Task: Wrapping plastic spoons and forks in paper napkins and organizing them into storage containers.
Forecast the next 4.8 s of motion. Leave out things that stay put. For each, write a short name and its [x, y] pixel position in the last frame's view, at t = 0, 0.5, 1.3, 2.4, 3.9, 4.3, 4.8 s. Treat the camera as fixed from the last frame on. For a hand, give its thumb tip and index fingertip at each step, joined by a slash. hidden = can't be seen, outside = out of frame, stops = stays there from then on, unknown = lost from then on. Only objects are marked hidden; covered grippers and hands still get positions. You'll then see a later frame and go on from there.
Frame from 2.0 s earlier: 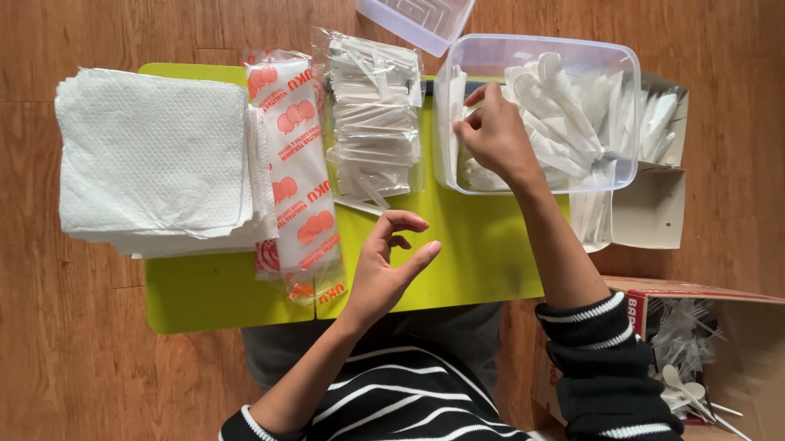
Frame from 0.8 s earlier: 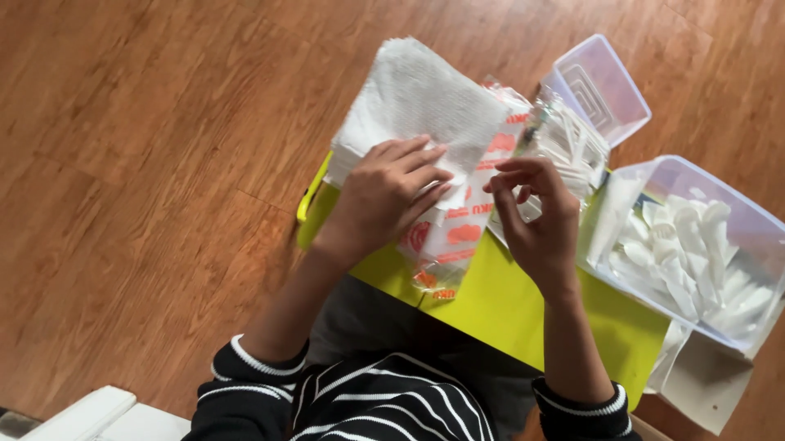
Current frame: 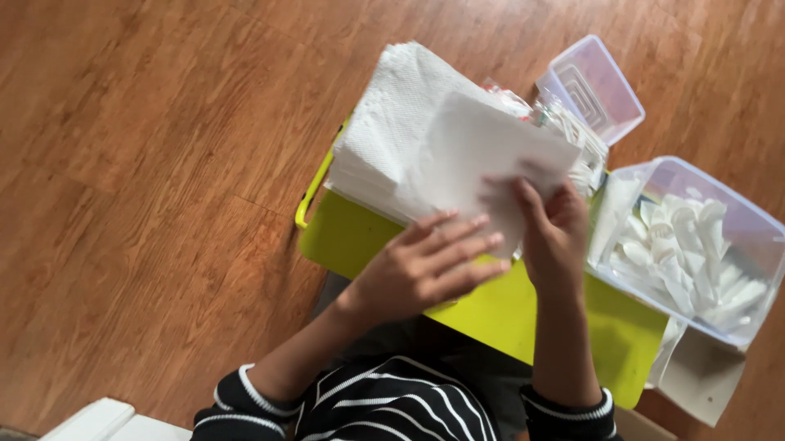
white paper napkin: [488, 172] [528, 308] [519, 295] [517, 303] stops
white plastic spoon: hidden hidden hidden outside outside outside [645, 392]
white plastic fork: hidden hidden hidden hidden outside outside [637, 390]
left hand: [486, 276]/[504, 264] [519, 327]/[544, 309] [528, 338]/[538, 296] outside outside outside [675, 403]/[686, 393]
right hand: [519, 181]/[520, 167] [545, 307]/[553, 307] [532, 338]/[552, 304] outside outside outside [622, 408]/[633, 406]

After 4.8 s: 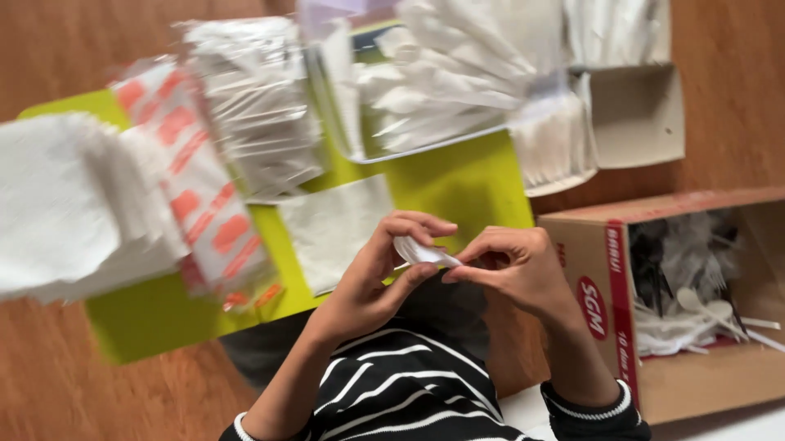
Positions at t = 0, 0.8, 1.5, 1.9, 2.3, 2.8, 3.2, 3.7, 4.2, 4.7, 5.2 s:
white plastic spoon: [432, 256] [338, 299] [341, 314] [287, 353] [228, 390] outside [354, 257] [324, 232] [342, 234] [342, 231] [340, 219]
white plastic fork: [435, 255] [353, 297] [357, 313] [308, 350] [252, 383] outside [366, 255] [336, 228] [351, 232] [350, 230] [351, 217]
left hand: [429, 262]/[429, 245] [370, 318]/[377, 292] outside outside/[13, 414] [276, 397]/[273, 401] outside/[124, 440] unknown
right hand: [446, 276]/[455, 266] [358, 315]/[368, 306] [357, 349]/[361, 330] [323, 382]/[333, 324] [276, 420]/[274, 371] outside [362, 299]/[363, 275] [349, 249]/[345, 239] [352, 247]/[352, 235] [364, 246]/[364, 238] [364, 240]/[366, 233]

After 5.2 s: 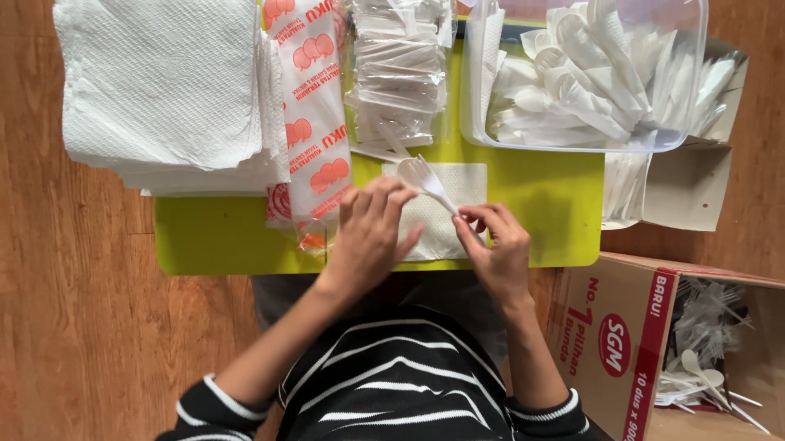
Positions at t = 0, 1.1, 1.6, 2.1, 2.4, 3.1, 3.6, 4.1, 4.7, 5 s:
white paper napkin: [435, 212] [435, 212] [435, 212] [435, 212] [437, 206] [444, 200] stops
white plastic fork: [439, 192] [428, 198] [431, 202] [429, 200] [428, 203] [429, 205] hidden hidden hidden hidden
left hand: [426, 226]/[416, 188] [411, 227]/[409, 220] [416, 244]/[416, 229] [409, 256]/[406, 245] [402, 247]/[403, 245] [415, 218]/[416, 218] [433, 191]/[430, 193] [427, 184]/[428, 180] [434, 216]/[439, 214] [433, 220]/[442, 212]
right hand: [453, 217]/[457, 211] [447, 223]/[455, 214] [448, 226]/[452, 223] [448, 225]/[453, 223] [450, 226]/[455, 223] [446, 231]/[453, 226] [460, 236]/[467, 215] [468, 233]/[458, 223] [476, 211]/[482, 200] [473, 190]/[486, 186]

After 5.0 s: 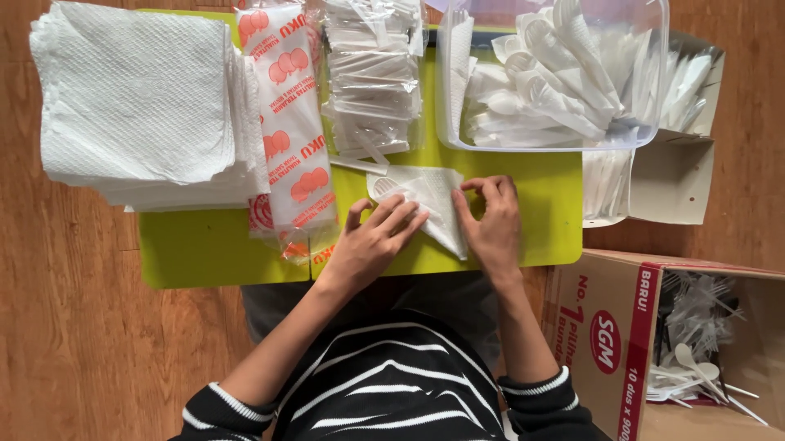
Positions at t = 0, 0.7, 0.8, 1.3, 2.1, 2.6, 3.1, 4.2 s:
white paper napkin: [429, 206] [419, 204] [412, 211] [405, 225] [433, 224] [404, 258] [417, 257] [468, 149]
left hand: [413, 225]/[422, 217] [395, 233]/[415, 217] [386, 228]/[405, 216] [396, 228]/[382, 198] [430, 236]/[428, 230] [415, 271]/[406, 252] [412, 268]/[403, 243] [486, 185]/[459, 166]
right hand: [454, 194]/[466, 190] [444, 229]/[465, 197] [435, 240]/[449, 215] [412, 248]/[429, 225] [437, 246]/[446, 243] [415, 292]/[419, 281] [418, 286]/[424, 276] [474, 183]/[496, 155]

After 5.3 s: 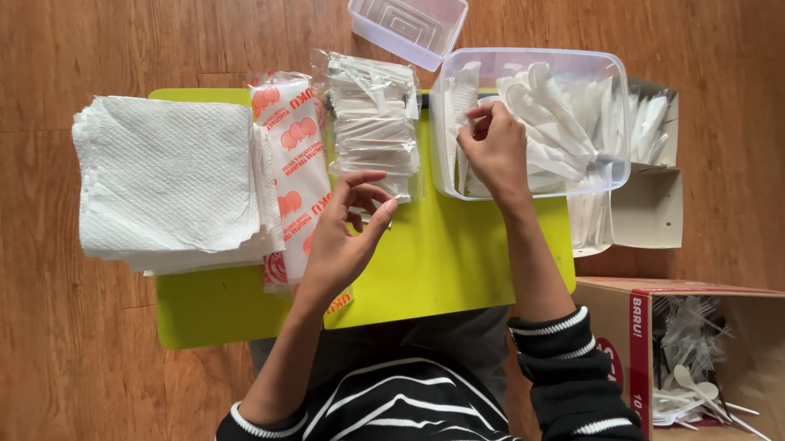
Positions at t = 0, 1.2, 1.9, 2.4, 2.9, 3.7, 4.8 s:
white paper napkin: [169, 174] [169, 174] [228, 151] [410, 236] [429, 258] [425, 257] [433, 261]
left hand: [394, 207]/[382, 175] [224, 249]/[219, 238] [183, 256]/[184, 236] [357, 300]/[362, 282] [438, 281]/[435, 241] [537, 315]/[549, 268] [713, 346]/[690, 334]
right hand: [466, 131]/[472, 120] [337, 175]/[328, 166] [286, 154]/[270, 143] [433, 216]/[434, 216] [457, 239]/[475, 217] [628, 286]/[647, 261] [702, 372]/[693, 366]

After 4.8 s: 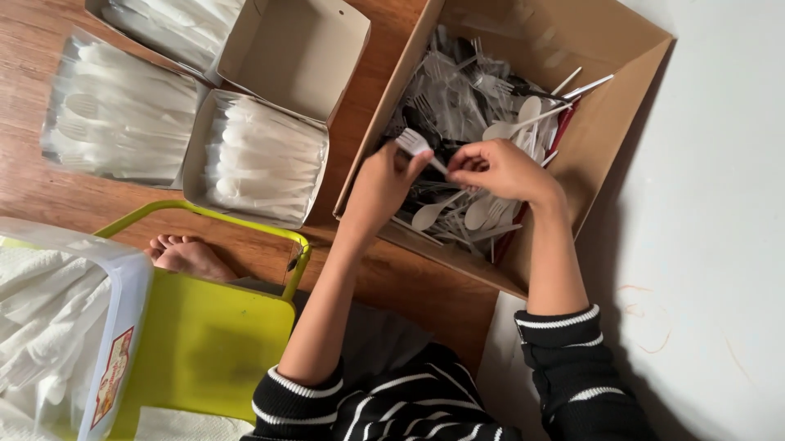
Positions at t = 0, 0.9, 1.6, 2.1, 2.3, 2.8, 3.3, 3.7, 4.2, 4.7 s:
white plastic fork: [426, 153] [420, 181] outside outside outside outside outside outside outside outside
white plastic spoon: [515, 127] [507, 124] outside outside outside outside outside stops
left hand: [429, 153]/[415, 156] [410, 154]/[425, 148] outside outside outside outside outside outside outside outside
right hand: [455, 179]/[450, 176] [517, 137]/[523, 126] outside outside outside outside outside outside [197, 431]/[177, 439] outside

